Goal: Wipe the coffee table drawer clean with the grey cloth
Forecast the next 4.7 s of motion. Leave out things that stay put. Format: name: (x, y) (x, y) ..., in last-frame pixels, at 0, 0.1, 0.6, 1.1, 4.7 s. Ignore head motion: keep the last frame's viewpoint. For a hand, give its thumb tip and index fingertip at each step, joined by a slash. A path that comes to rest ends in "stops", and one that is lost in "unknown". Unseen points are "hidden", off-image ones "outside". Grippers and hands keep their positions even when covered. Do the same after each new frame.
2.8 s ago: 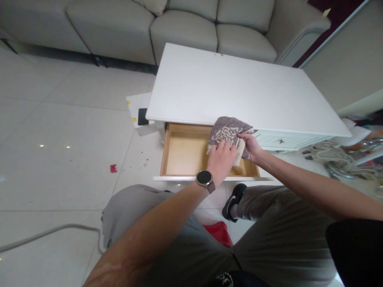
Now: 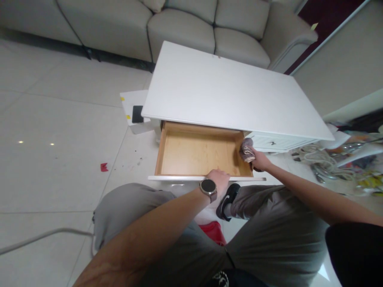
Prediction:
grey patterned cloth: (247, 151) (247, 150) (246, 144) (250, 165) hidden
right hand: (253, 157)/(248, 145) (249, 157)/(246, 145) (245, 148)/(244, 139) (255, 174)/(246, 164) unknown

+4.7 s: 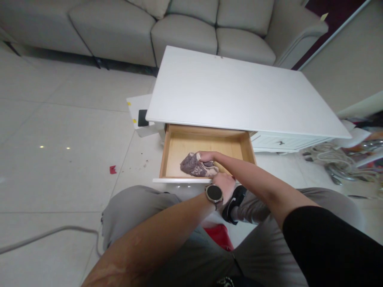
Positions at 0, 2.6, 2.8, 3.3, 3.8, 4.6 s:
grey patterned cloth: hidden hidden (229, 159) (189, 146) (187, 142) (233, 160)

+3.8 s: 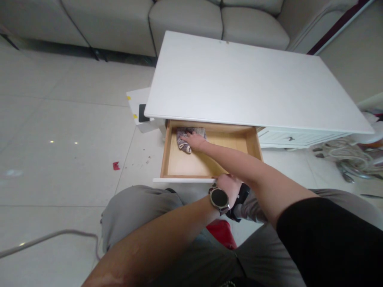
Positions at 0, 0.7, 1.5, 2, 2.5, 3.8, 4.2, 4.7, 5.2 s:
grey patterned cloth: (190, 139) (238, 157) (191, 157) (182, 145) (189, 136) (241, 136) (210, 131) (174, 129) (170, 149)
right hand: (189, 143)/(182, 138) (241, 164)/(232, 155) (190, 162)/(182, 157) (177, 147)/(176, 148) (188, 142)/(185, 136) (242, 134)/(251, 128) (211, 135)/(218, 124) (176, 133)/(175, 119) (175, 154)/(163, 149)

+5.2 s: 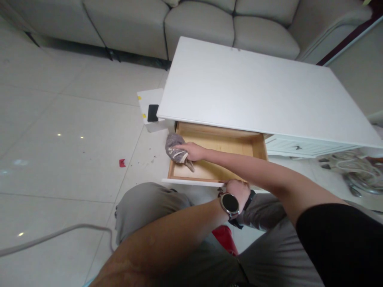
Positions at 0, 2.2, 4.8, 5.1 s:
grey patterned cloth: (178, 150) (192, 143) (191, 139) (216, 142)
right hand: (183, 156)/(171, 150) (191, 151)/(181, 142) (193, 144)/(187, 141) (217, 148)/(212, 144)

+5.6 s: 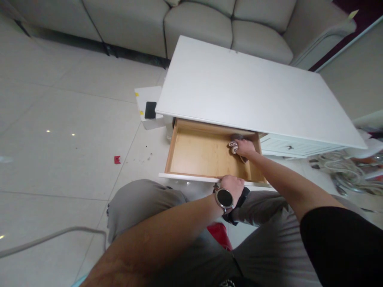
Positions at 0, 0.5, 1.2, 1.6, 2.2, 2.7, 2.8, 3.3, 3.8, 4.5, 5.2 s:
grey patterned cloth: (238, 145) (238, 157) (234, 149) (229, 157) stops
right hand: (235, 149)/(235, 145) (237, 162)/(234, 154) (230, 153)/(228, 146) (227, 162)/(223, 155) (225, 161)/(222, 152) stops

